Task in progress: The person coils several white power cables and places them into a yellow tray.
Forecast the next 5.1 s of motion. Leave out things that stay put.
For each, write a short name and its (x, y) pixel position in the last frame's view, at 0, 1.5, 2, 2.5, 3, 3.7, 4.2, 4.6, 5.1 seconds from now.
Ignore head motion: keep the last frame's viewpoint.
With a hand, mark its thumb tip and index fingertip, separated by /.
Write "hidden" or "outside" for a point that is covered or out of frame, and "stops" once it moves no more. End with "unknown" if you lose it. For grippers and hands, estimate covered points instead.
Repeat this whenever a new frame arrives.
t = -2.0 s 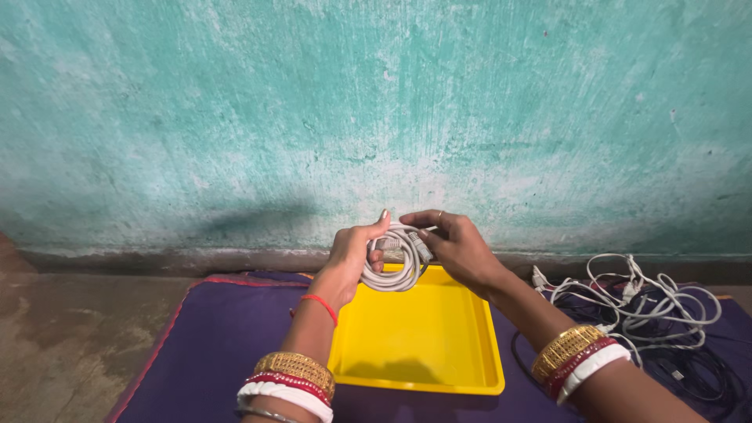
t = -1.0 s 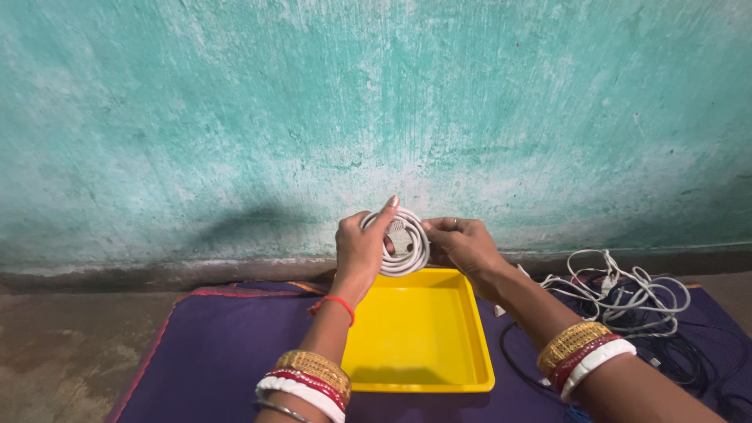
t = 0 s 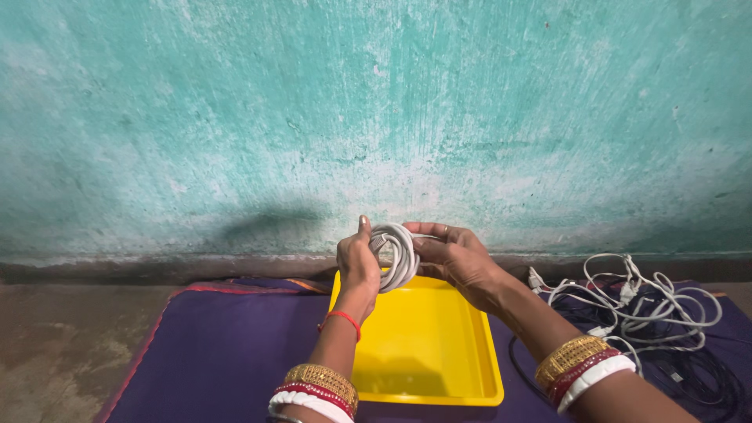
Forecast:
coiled grey-white power cable: (394, 256) (428, 251) (435, 252) (439, 262) (444, 264) (439, 263) (444, 267) (437, 268) (437, 268)
left hand: (362, 216)/(381, 248) (410, 222)/(416, 238) (402, 224)/(414, 242) (412, 244)/(420, 254) (438, 259)/(427, 267) (427, 253)/(423, 261) (434, 259)/(423, 262) (422, 262)/(422, 265) (419, 247)/(394, 234)
right hand: (415, 242)/(404, 233) (451, 241)/(447, 222) (456, 241)/(457, 223) (453, 246)/(452, 232) (456, 249)/(456, 233) (444, 247)/(444, 234) (443, 253)/(442, 246) (444, 266)/(451, 246) (442, 263)/(441, 259)

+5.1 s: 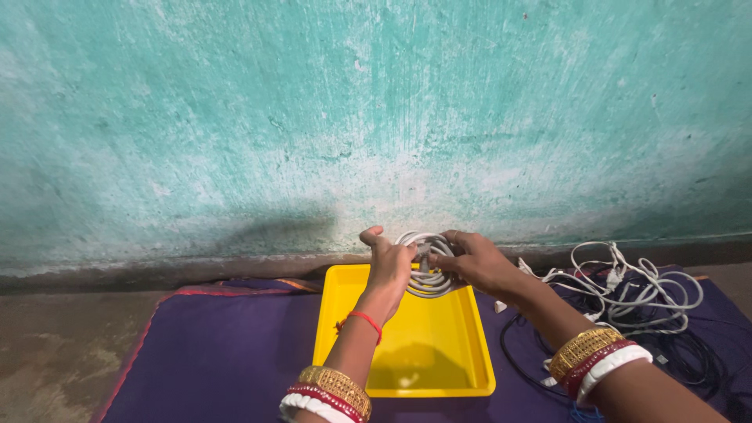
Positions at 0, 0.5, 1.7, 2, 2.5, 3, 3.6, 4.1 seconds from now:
coiled grey-white power cable: (427, 264) (426, 265) (378, 306) (376, 309) (375, 307) (370, 300) (359, 306) (359, 306)
left hand: (409, 245)/(383, 232) (414, 240)/(405, 243) (362, 294)/(367, 299) (361, 299)/(358, 298) (368, 301)/(358, 299) (379, 296)/(375, 297) (508, 306)/(508, 303) (568, 346)/(584, 326)
right hand: (431, 260)/(430, 255) (436, 250)/(435, 250) (389, 304)/(393, 300) (386, 305)/(393, 301) (386, 306)/(394, 294) (404, 300)/(410, 289) (521, 305)/(521, 294) (607, 357)/(601, 344)

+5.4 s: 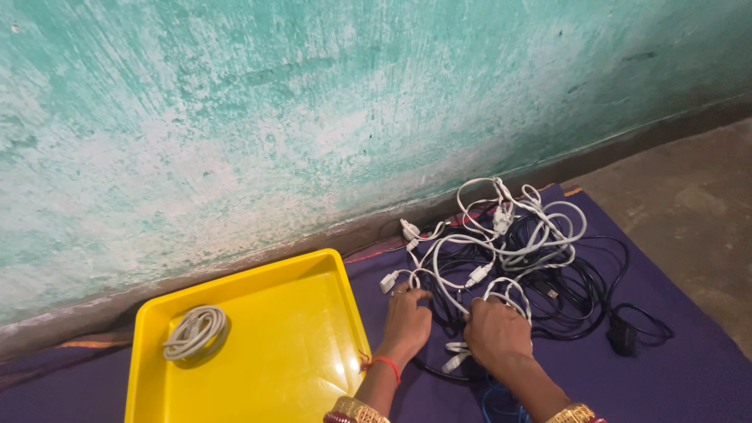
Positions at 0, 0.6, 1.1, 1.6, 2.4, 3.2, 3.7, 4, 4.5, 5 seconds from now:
white power cable with plugs: (414, 250) (402, 249) (374, 265) (329, 188) (318, 230) (325, 262) (345, 277) (342, 268) (333, 253) (250, 280)
left hand: (420, 312)/(428, 297) (348, 209)/(352, 189) (319, 213)/(334, 181) (143, 211)/(166, 142) (148, 228)/(207, 190) (254, 254)/(241, 263) (223, 228)/(260, 243) (254, 236)/(281, 263) (201, 172)/(247, 191) (105, 149)/(152, 171)
right hand: (471, 316)/(479, 317) (491, 321)/(505, 316) (393, 284)/(410, 233) (308, 185)/(293, 191) (247, 284)/(238, 244) (264, 288)/(263, 260) (240, 214)/(272, 236) (253, 191)/(268, 216) (230, 202)/(236, 197) (163, 310)/(184, 304)

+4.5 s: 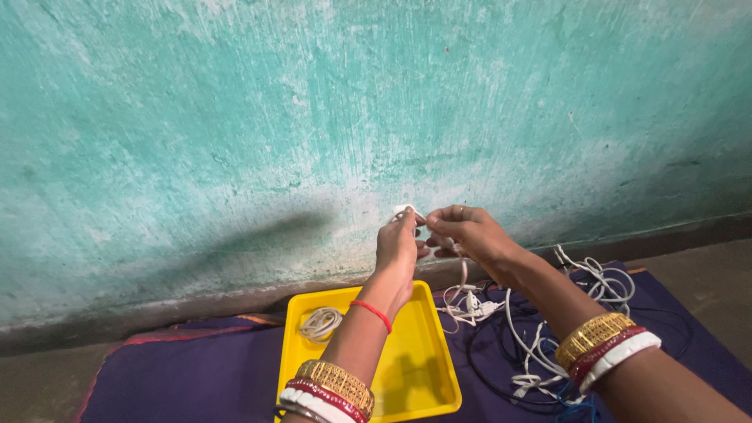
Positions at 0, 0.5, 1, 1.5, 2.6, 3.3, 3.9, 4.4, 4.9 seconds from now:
white power cable with plugs: (462, 268) (418, 272) (442, 281) (474, 281) (486, 297) (486, 300) (478, 305) (463, 295) (466, 282)
left hand: (408, 210)/(424, 223) (380, 194)/(394, 206) (408, 186)/(407, 216) (456, 232)/(442, 254) (472, 237)/(457, 264) (496, 251)/(480, 278) (461, 261)/(459, 262) (468, 250)/(470, 259) (444, 237)/(453, 246)
right hand: (433, 223)/(427, 223) (411, 263)/(403, 270) (453, 275)/(459, 282) (484, 244)/(466, 241) (480, 245)/(477, 264) (472, 246)/(466, 263) (478, 243)/(468, 268) (473, 306)/(487, 309) (492, 287)/(494, 297)

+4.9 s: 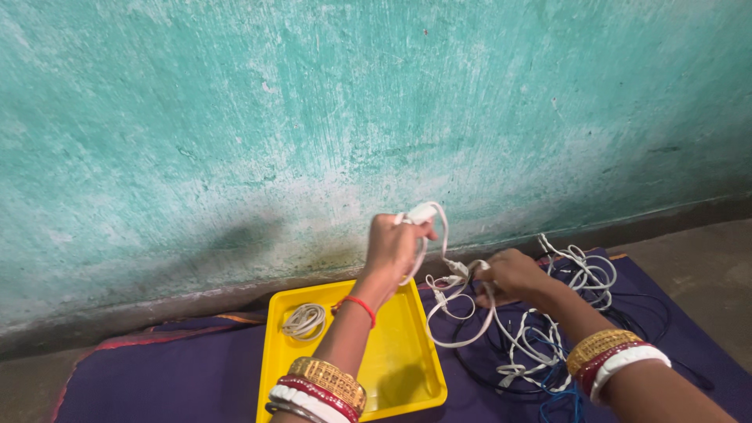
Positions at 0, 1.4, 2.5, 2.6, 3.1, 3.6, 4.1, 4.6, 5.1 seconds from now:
white power cable with plugs: (450, 270) (460, 281) (428, 295) (417, 286) (430, 255) (456, 263) (454, 276) (457, 293) (463, 294)
left hand: (426, 225)/(434, 235) (474, 247)/(455, 274) (397, 213)/(408, 223) (393, 198)/(403, 211) (413, 200)/(423, 210) (431, 203)/(437, 218) (438, 210)/(434, 237) (456, 240)/(441, 262) (464, 236)/(449, 258)
right hand: (477, 275)/(479, 284) (461, 239)/(482, 255) (429, 270)/(437, 280) (435, 266)/(432, 287) (442, 243)/(433, 251) (468, 224)/(457, 230) (463, 255)/(462, 261) (464, 235)/(448, 252) (463, 212)/(458, 260)

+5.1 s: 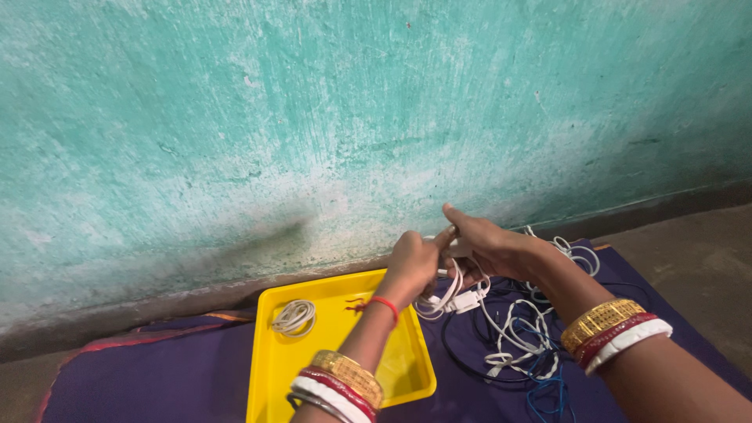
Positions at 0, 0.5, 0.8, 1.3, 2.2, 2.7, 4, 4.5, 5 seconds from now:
white power cable with plugs: (449, 288) (459, 289) (460, 281) (459, 269) (466, 245) (452, 240) (421, 220) (440, 242) (455, 272)
left hand: (449, 230)/(435, 252) (433, 219)/(434, 235) (440, 217)/(432, 237) (446, 224)/(431, 250) (471, 203)/(478, 233) (453, 198)/(468, 213) (396, 169)/(399, 196) (420, 197)/(406, 219) (436, 221)/(435, 248)
right hand: (448, 207)/(444, 255) (435, 215)/(446, 256) (446, 215)/(456, 253) (458, 209)/(468, 243) (501, 192)/(480, 219) (485, 170)/(459, 197) (411, 238)/(400, 255) (450, 210)/(432, 216) (439, 211)/(444, 256)

